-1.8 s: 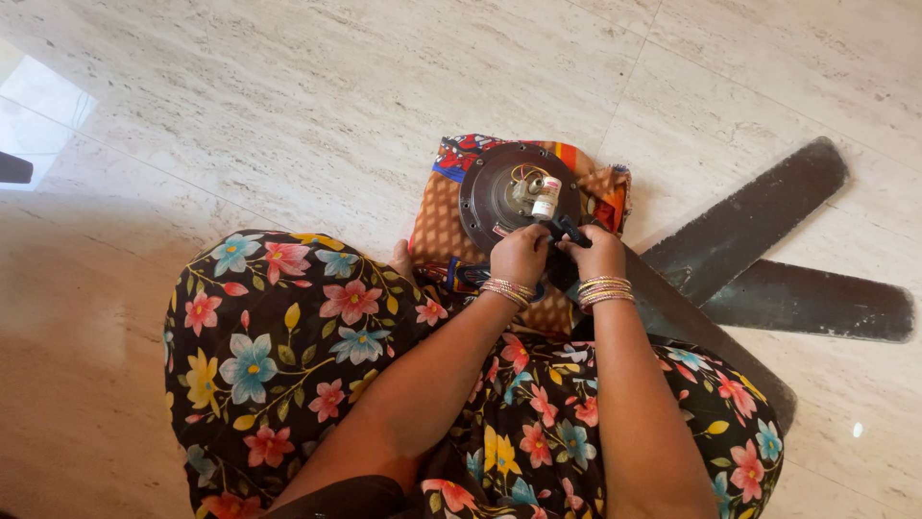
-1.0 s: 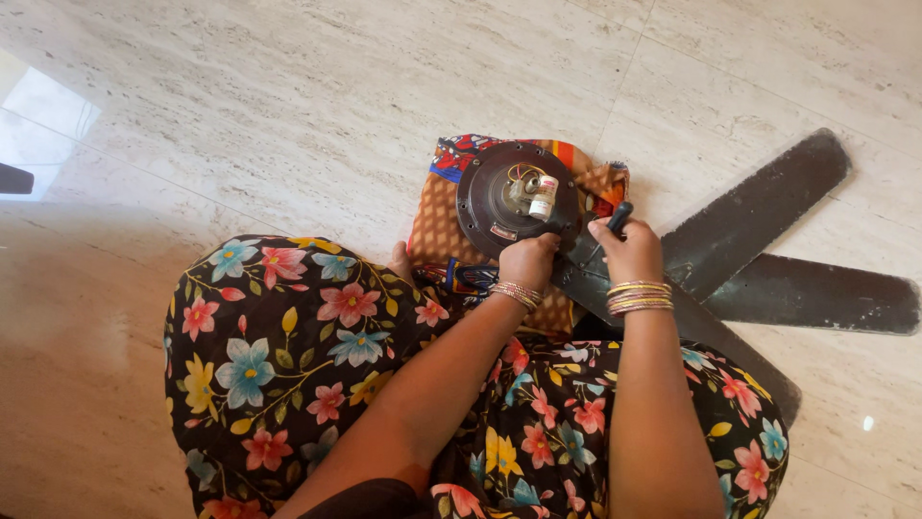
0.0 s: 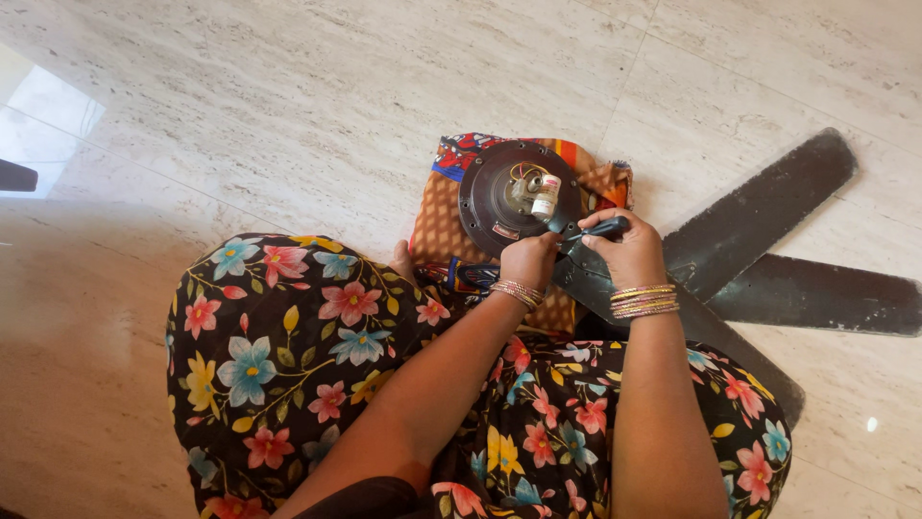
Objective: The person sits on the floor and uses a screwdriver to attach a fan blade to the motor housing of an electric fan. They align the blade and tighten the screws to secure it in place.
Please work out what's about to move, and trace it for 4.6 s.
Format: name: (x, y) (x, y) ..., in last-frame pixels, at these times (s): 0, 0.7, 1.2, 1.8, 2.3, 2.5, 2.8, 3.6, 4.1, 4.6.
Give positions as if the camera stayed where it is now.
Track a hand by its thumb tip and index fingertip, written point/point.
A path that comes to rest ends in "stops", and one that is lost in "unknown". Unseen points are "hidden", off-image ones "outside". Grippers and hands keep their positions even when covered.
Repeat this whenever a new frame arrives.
dark-handled screwdriver: (604, 229) (592, 229) (589, 223) stops
right hand: (583, 239)/(586, 226) (575, 240)/(581, 224) (572, 233)/(587, 207) (575, 225)/(591, 193) (582, 224)/(590, 196) (579, 222)/(592, 206) stops

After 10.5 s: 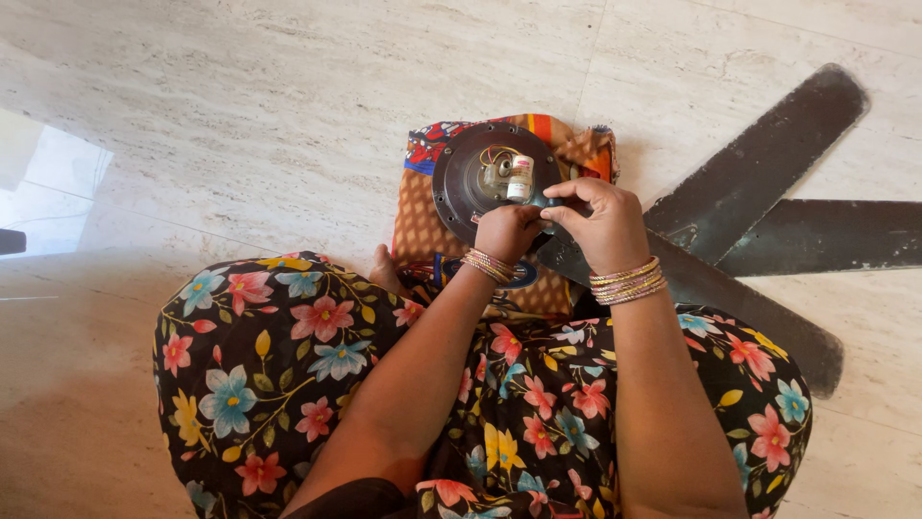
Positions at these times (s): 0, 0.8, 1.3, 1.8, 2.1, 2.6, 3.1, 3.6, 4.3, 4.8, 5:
left hand: (547, 223)/(544, 218) (548, 224)/(545, 219) (548, 219)/(546, 215) (551, 224)/(546, 217) (553, 221)/(550, 213) (560, 217)/(557, 191) (557, 213)/(560, 197) (560, 216)/(562, 195) (564, 220)/(564, 201) (562, 217)/(555, 201) (562, 218)/(556, 201)
right hand: (544, 211)/(551, 193) (551, 204)/(557, 186) (552, 194)/(582, 184) (558, 197)/(569, 180) (558, 197)/(570, 181) (555, 199)/(571, 185) (551, 199)/(578, 188) (558, 203)/(565, 188) (559, 208)/(567, 188) (558, 209)/(559, 187) (556, 208)/(559, 188)

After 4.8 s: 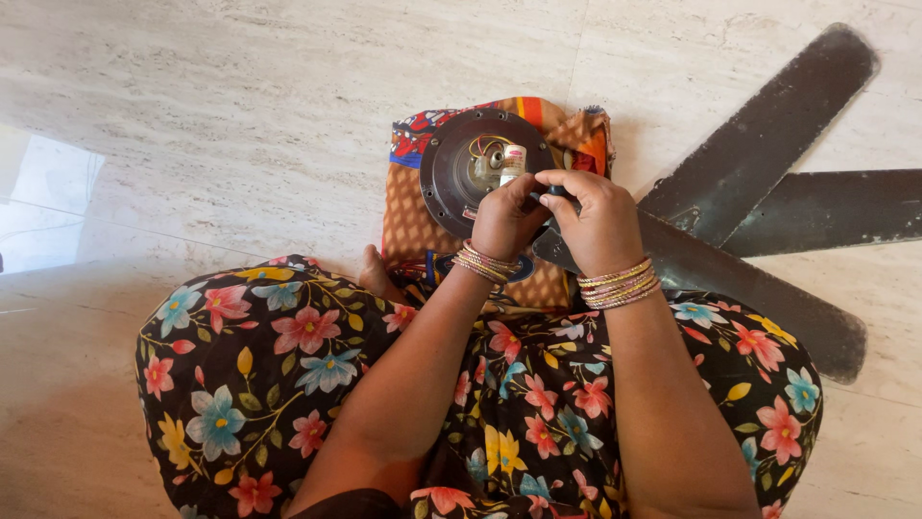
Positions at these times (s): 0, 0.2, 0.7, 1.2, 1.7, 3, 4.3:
dark-handled screwdriver: (553, 192) (552, 193) (552, 191) (555, 191) (558, 186) (571, 192) (572, 203)
left hand: (551, 204)/(543, 188) (551, 205)/(544, 188) (550, 207)/(543, 186) (549, 206)/(542, 190) (547, 203)/(548, 184) (528, 204)/(518, 199) (486, 240)/(461, 158)
right hand: (544, 198)/(543, 174) (542, 196)/(544, 175) (547, 203)/(544, 170) (544, 199)/(549, 178) (537, 190)/(561, 176) (547, 187)/(569, 175) (555, 195)/(587, 188)

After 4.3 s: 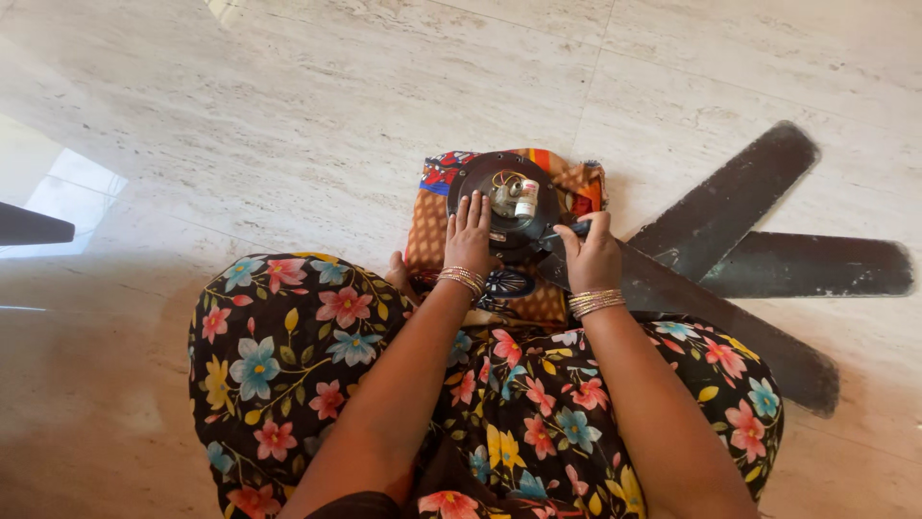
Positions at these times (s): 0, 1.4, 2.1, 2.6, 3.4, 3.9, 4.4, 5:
dark-handled screwdriver: (573, 231) (593, 221) (661, 216) (618, 237) (614, 240) (613, 242) (611, 240) (508, 288)
right hand: (560, 223)/(585, 220) (587, 208)/(598, 209) (646, 216)/(648, 207) (610, 246)/(614, 227) (610, 248)/(611, 232) (610, 250)/(610, 233) (608, 248)/(608, 232) (512, 293)/(510, 284)

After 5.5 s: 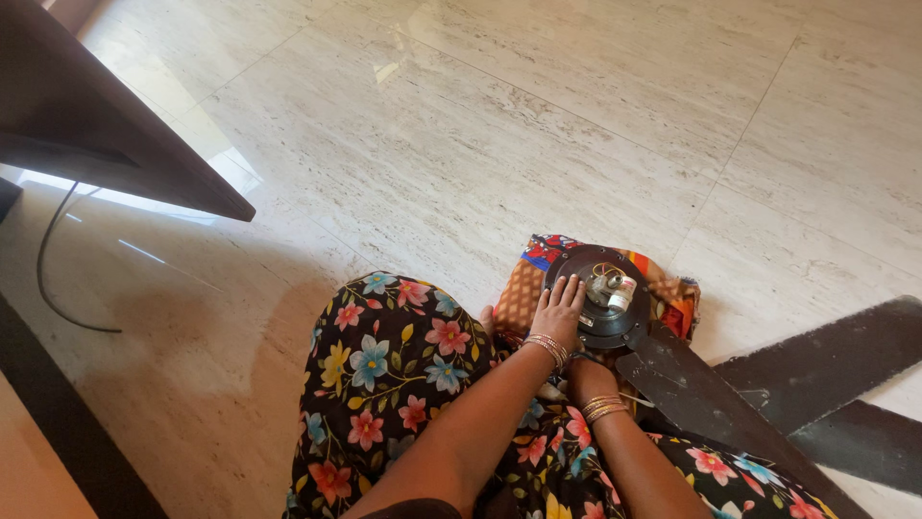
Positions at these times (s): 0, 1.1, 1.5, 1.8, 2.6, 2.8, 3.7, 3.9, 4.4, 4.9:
right hand: (564, 389)/(566, 376) (581, 374)/(580, 366) (638, 338)/(639, 334) (649, 325)/(651, 318) (635, 327)/(641, 317) (634, 325)/(641, 318) (642, 324)/(647, 319) (643, 322)/(645, 317) (635, 320)/(642, 315) (632, 320)/(641, 318)

